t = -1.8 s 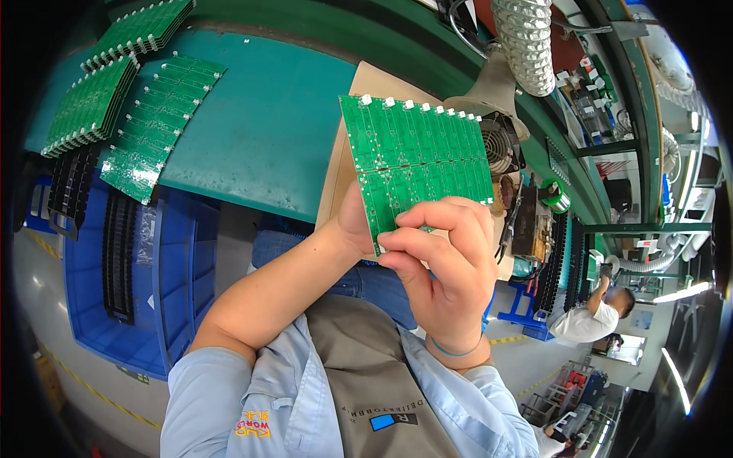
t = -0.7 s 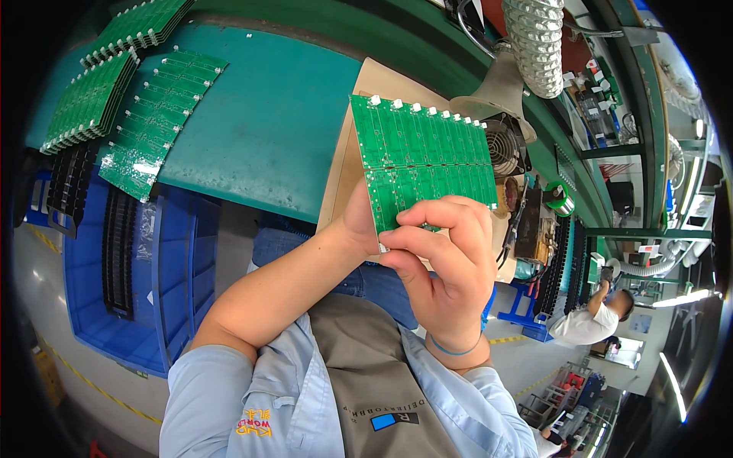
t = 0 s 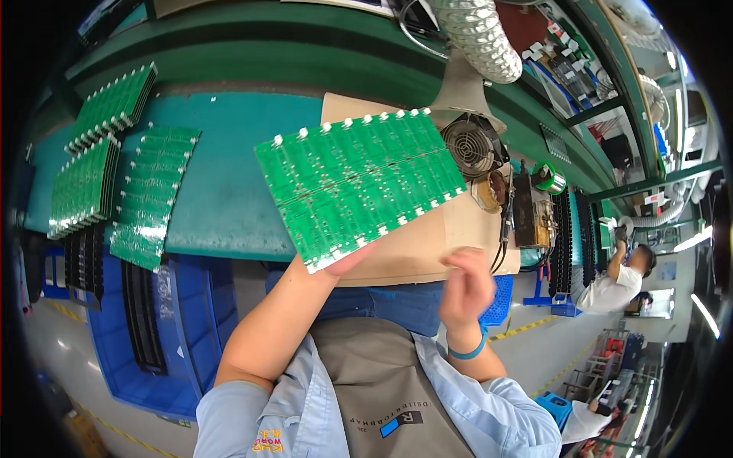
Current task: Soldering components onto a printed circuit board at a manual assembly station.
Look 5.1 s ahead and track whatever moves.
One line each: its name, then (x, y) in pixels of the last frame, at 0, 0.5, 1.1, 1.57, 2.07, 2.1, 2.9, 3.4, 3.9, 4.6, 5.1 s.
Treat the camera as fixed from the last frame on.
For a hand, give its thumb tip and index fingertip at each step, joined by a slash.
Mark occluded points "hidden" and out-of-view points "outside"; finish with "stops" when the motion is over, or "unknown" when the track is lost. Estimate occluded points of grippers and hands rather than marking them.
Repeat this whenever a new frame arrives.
green circuit board panel with white connectors: (362, 177) (331, 175) (281, 167) (224, 172) (243, 187) (248, 186) (280, 247) hidden hidden hidden hidden
brown backing board: (395, 235) (383, 238) (407, 239) (438, 250) (384, 241) (384, 236) (414, 169) (382, 218) (384, 232) (379, 229) (368, 231)
left hand: (328, 177)/(367, 161) (319, 189)/(352, 169) (211, 185)/(271, 140) (154, 206)/(197, 150) (235, 222)/(262, 198) (232, 224)/(259, 198) (308, 197)/(354, 188) (311, 251)/(338, 215) (288, 247)/(321, 220) (288, 233)/(334, 215) (288, 234)/(339, 219)
right hand: (437, 277)/(447, 254) (408, 291)/(401, 264) (446, 290)/(439, 274) (485, 304)/(492, 296) (498, 269)/(517, 252) (499, 263)/(519, 245) (512, 191)/(531, 165) (484, 210)/(494, 184) (479, 219)/(484, 194) (467, 213)/(469, 187) (468, 207)/(462, 183)

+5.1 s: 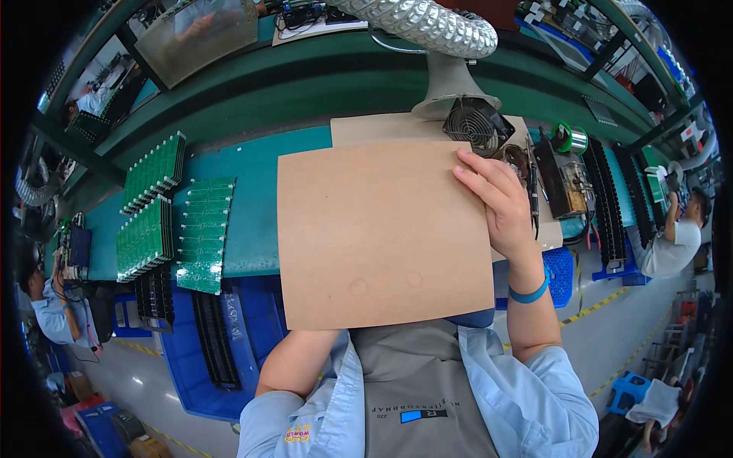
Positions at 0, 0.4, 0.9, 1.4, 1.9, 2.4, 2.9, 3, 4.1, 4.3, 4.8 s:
green circuit board panel with white connectors: hidden hidden hidden (393, 174) (390, 192) (384, 219) (380, 240) (376, 242) (374, 241) (375, 240) (366, 242)
brown backing board: (384, 232) (376, 223) (369, 208) (404, 165) (412, 182) (399, 212) (392, 236) (388, 235) (381, 239) (382, 239) (375, 240)
left hand: (320, 247)/(363, 227) (328, 234)/(368, 212) (337, 227)/(375, 205) (388, 226)/(361, 146) (414, 238)/(389, 152) (408, 262)/(397, 185) (409, 280)/(399, 207) (408, 279)/(399, 207) (408, 274)/(399, 212) (406, 266)/(397, 208) (330, 241)/(308, 205)
right hand: (476, 189)/(460, 168) (480, 235)/(461, 220) (381, 262)/(365, 226) (396, 279)/(399, 204) (415, 272)/(421, 213) (407, 293)/(407, 244) (411, 311)/(407, 262) (412, 310)/(408, 261) (409, 304)/(403, 285) (409, 305)/(402, 288) (451, 305)/(442, 292)

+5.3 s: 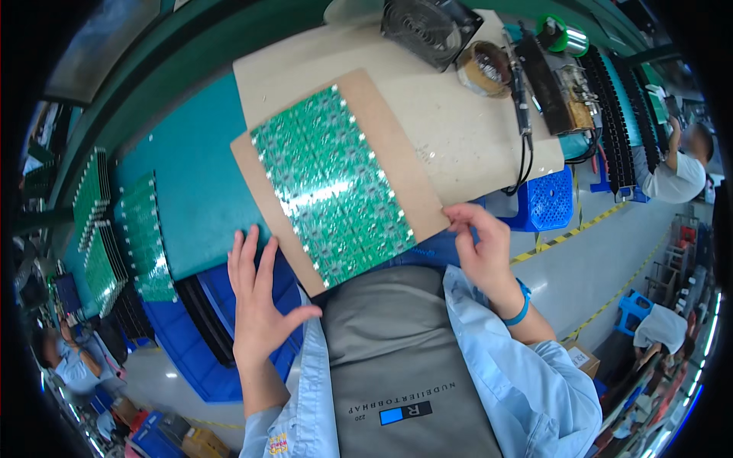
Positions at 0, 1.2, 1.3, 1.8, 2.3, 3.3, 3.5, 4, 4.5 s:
green circuit board panel with white connectors: (332, 187) (328, 178) (332, 176) (321, 172) (313, 172) (328, 155) stops
brown backing board: (340, 183) (334, 177) (338, 174) (325, 168) (314, 169) (328, 156) stops
blue coiled cord: hidden hidden hidden hidden hidden (341, 245) (359, 249) (256, 248) hidden
left hand: (319, 304)/(272, 237) (271, 283)/(261, 232) (258, 267)/(250, 219) (235, 203)/(216, 150) (244, 235)/(202, 196) (276, 247)/(272, 238) (280, 242)/(280, 238) (252, 254)/(253, 250) (362, 221)/(354, 201)
right hand: (465, 223)/(450, 206) (433, 239)/(439, 225) (431, 241)/(438, 224) (442, 184)/(444, 168) (437, 134)/(425, 111) (364, 252)/(356, 240) (382, 254)/(373, 247) (422, 211)/(413, 201) (387, 224)/(378, 212)

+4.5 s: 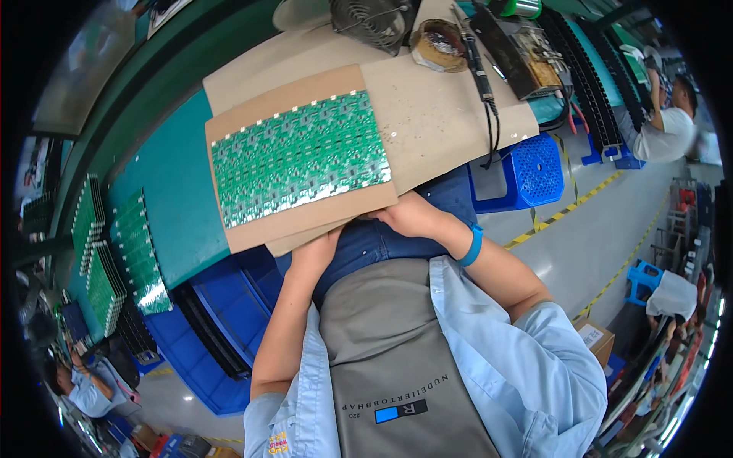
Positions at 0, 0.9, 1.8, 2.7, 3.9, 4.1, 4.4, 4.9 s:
green circuit board panel with white connectors: (299, 158) (299, 158) (299, 158) (299, 158) (293, 148) (291, 145) (287, 137) (282, 133)
brown backing board: (300, 158) (300, 158) (300, 158) (300, 158) (295, 151) (292, 148) (288, 140) (281, 133)
left hand: (346, 219)/(336, 201) (326, 201)/(316, 183) (338, 164)/(335, 160) (339, 164)/(338, 155) (284, 267)/(282, 255) (244, 249)/(237, 236) (239, 237)/(226, 220) (232, 234)/(223, 215)
right hand: (370, 218)/(360, 208) (350, 200)/(341, 186) (357, 175)/(348, 169) (355, 168)/(349, 167) (397, 188)/(400, 156) (394, 176)/(394, 140) (395, 160)/(392, 126) (388, 142)/(382, 115)

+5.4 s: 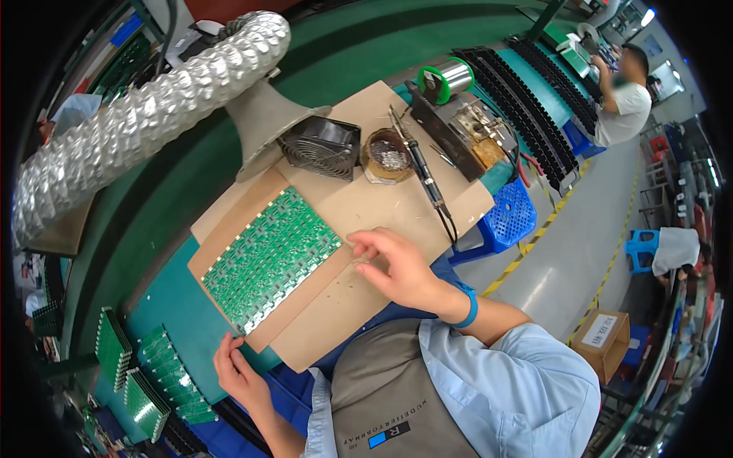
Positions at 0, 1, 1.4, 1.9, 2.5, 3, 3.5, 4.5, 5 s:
green circuit board panel with white connectors: (269, 260) (284, 257) stops
brown backing board: (269, 260) (284, 258) stops
soldering iron: (419, 164) (468, 202) (466, 203) (461, 204) (465, 203) (472, 197) (462, 205) (419, 160) (415, 158)
left hand: (232, 351)/(228, 335) (216, 330)/(201, 315) (216, 331)/(203, 317) (219, 332)/(206, 318) (221, 331)/(208, 318) (221, 331)/(207, 317) (222, 331)/(208, 318) (246, 174)/(242, 146) (316, 183)/(325, 158)
right hand: (363, 262)/(354, 239) (476, 222)/(474, 191) (492, 222)/(477, 192) (493, 220)/(476, 191) (490, 222)/(479, 191) (473, 214)/(477, 187) (493, 219)/(474, 192) (405, 176)/(405, 151) (405, 177)/(405, 151)

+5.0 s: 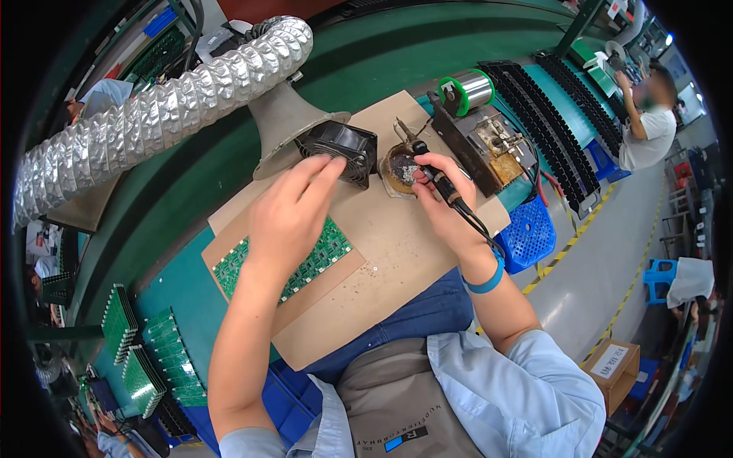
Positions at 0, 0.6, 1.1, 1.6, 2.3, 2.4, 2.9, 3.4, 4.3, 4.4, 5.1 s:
soldering iron: (431, 167) (439, 175) (450, 179) (487, 194) (505, 199) (507, 200) (503, 204) (482, 215) (480, 228) stops
round brown flux pot: (401, 169) (401, 169) (401, 169) (401, 169) (423, 168) stops
left hand: (327, 184)/(337, 159) (362, 158)/(353, 150) (363, 148)/(353, 146) (388, 185)/(389, 168) (417, 196)/(415, 178) (420, 200)/(415, 178) (393, 298)/(394, 270) (367, 322)/(363, 299) stops
right hand: (420, 186)/(421, 160) (424, 190)/(427, 165) (430, 187)/(436, 162) (485, 207)/(494, 184) (525, 214)/(516, 189) (528, 216)/(517, 191) (527, 222)/(514, 196) (478, 224)/(494, 199) (514, 243)/(491, 214) (514, 244)/(492, 215) (505, 248)/(495, 214)

